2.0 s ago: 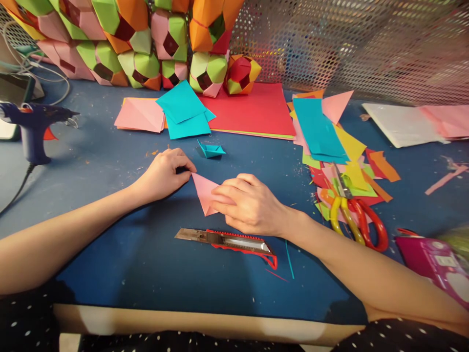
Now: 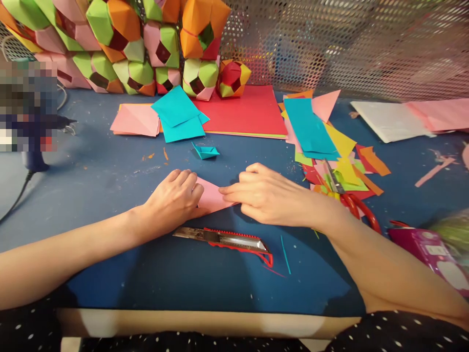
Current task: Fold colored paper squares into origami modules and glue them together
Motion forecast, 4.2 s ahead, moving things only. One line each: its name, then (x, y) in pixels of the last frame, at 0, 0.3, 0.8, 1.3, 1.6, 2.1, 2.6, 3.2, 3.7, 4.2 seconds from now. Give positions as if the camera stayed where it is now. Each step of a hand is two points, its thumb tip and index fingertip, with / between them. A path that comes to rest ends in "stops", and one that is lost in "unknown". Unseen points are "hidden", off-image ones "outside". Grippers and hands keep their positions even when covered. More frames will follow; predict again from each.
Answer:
pink paper square: (210, 197) (212, 196) (212, 197) (211, 197) (211, 196) (210, 194) (209, 188) (210, 177) (200, 189) (211, 184)
left hand: (208, 207)/(194, 194) (204, 207)/(193, 195) (205, 207)/(212, 190) (206, 208)/(205, 187) (207, 208)/(205, 187) (194, 188)/(194, 178) (193, 182)/(200, 166) (189, 175)/(187, 145) (195, 180)/(195, 149) (189, 178)/(198, 149)

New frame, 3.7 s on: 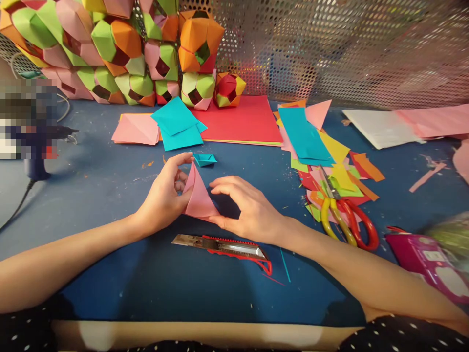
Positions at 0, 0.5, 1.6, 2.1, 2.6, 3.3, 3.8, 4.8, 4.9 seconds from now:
pink paper square: (199, 197) (210, 192) (215, 205) (215, 208) (218, 206) (202, 182) (210, 189) (210, 205) (211, 205)
left hand: (194, 188)/(194, 158) (189, 186)/(197, 158) (191, 195)/(209, 175) (194, 198)/(211, 189) (188, 200)/(204, 196) (194, 181)/(196, 179) (197, 181)/(197, 184) (197, 187)/(204, 189) (198, 188)/(206, 192)
right hand: (213, 217)/(212, 196) (232, 184)/(233, 179) (231, 194)/(216, 188) (226, 195)/(214, 198) (240, 196)/(236, 200) (225, 187)/(226, 159) (226, 184)/(225, 161) (224, 190)/(219, 192) (224, 190)/(218, 192)

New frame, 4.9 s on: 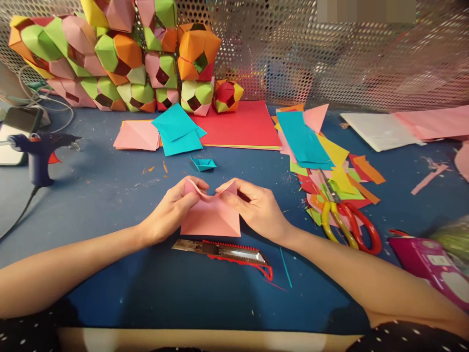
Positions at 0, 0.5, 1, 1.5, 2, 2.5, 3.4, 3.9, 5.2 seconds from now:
pink paper square: (211, 210) (217, 215) (219, 215) (212, 210) (211, 212) (210, 215) (214, 220) (213, 216) (212, 215)
left hand: (198, 193)/(206, 197) (208, 202)/(215, 200) (213, 203)/(210, 214) (207, 198)/(197, 209) (208, 198)/(209, 202) (209, 194)/(211, 199) (210, 204)/(216, 204) (204, 200)/(215, 204) (209, 201)/(209, 207)
right hand: (224, 195)/(218, 197) (222, 196)/(228, 199) (221, 195)/(226, 203) (215, 205)/(219, 203) (220, 197)/(218, 200) (220, 199)/(218, 204) (225, 199)/(221, 203) (229, 204)/(216, 207) (223, 204)/(221, 210)

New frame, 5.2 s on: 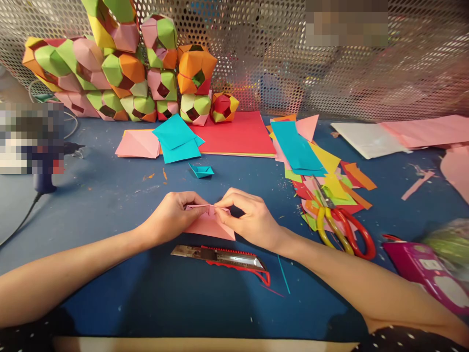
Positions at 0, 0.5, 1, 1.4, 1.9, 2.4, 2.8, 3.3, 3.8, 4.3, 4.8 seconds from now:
pink paper square: (210, 221) (210, 219) (209, 221) (209, 217) (208, 215) (208, 220) (208, 221) (208, 226) (211, 216) (210, 215) (208, 204)
left hand: (208, 207)/(208, 213) (206, 205)/(213, 205) (209, 206)/(212, 210) (206, 203)/(208, 207) (205, 201)/(208, 204) (209, 204)/(210, 210) (209, 206)/(209, 213) (209, 210)/(215, 214) (206, 204)/(215, 201) (206, 205)/(211, 199) (195, 198)/(192, 198)
right hand: (221, 210)/(219, 216) (222, 207)/(220, 213) (218, 209)/(215, 211) (221, 204)/(218, 210) (223, 200)/(222, 207) (222, 202)/(223, 210) (222, 202)/(220, 210) (218, 211)/(214, 215) (220, 204)/(218, 210) (220, 203)/(218, 208) (220, 199)/(222, 193)

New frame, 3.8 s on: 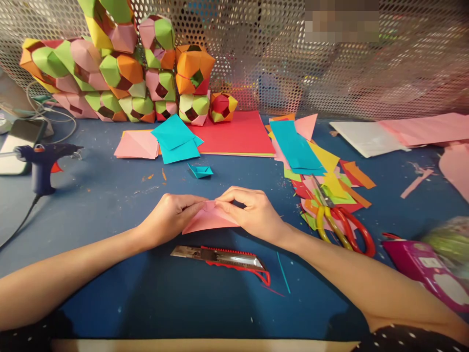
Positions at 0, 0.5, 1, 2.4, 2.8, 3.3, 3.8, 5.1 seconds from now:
pink paper square: (210, 216) (210, 216) (207, 204) (207, 216) (208, 220) (212, 224) stops
left hand: (206, 205)/(214, 201) (206, 205)/(210, 200) (194, 198)/(191, 199) (202, 202)/(199, 207) (202, 205)/(200, 209) (206, 210)/(205, 213) (210, 206)/(210, 213) (208, 206)/(210, 217)
right hand: (220, 204)/(217, 210) (219, 204)/(217, 209) (220, 199)/(222, 194) (214, 205)/(212, 208) (212, 206)/(210, 209) (215, 206)/(216, 215) stops

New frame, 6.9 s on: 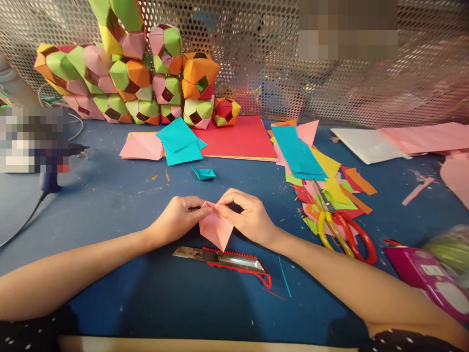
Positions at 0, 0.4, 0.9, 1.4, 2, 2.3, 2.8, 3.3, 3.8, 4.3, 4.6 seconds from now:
pink paper square: (215, 226) (214, 220) (215, 218) (217, 216) (213, 200) (213, 201) (208, 210) (208, 212) (209, 214) stops
left hand: (211, 208)/(210, 220) (209, 202)/(212, 208) (210, 204)/(210, 207) (209, 201)/(217, 206) (200, 195)/(198, 197) (204, 206)/(200, 200) (206, 205)/(201, 210) (207, 206)/(205, 210) (211, 209)/(209, 214) (211, 211)/(211, 212) (213, 204)/(212, 214)
right hand: (218, 206)/(221, 213) (218, 207)/(219, 212) (217, 208)/(214, 212) (219, 207)/(215, 210) (222, 202)/(217, 192) (223, 202)/(219, 198) (221, 210)/(225, 212) (224, 215)/(222, 216) (216, 209)/(215, 211) (218, 207)/(214, 210) (220, 204)/(220, 211)

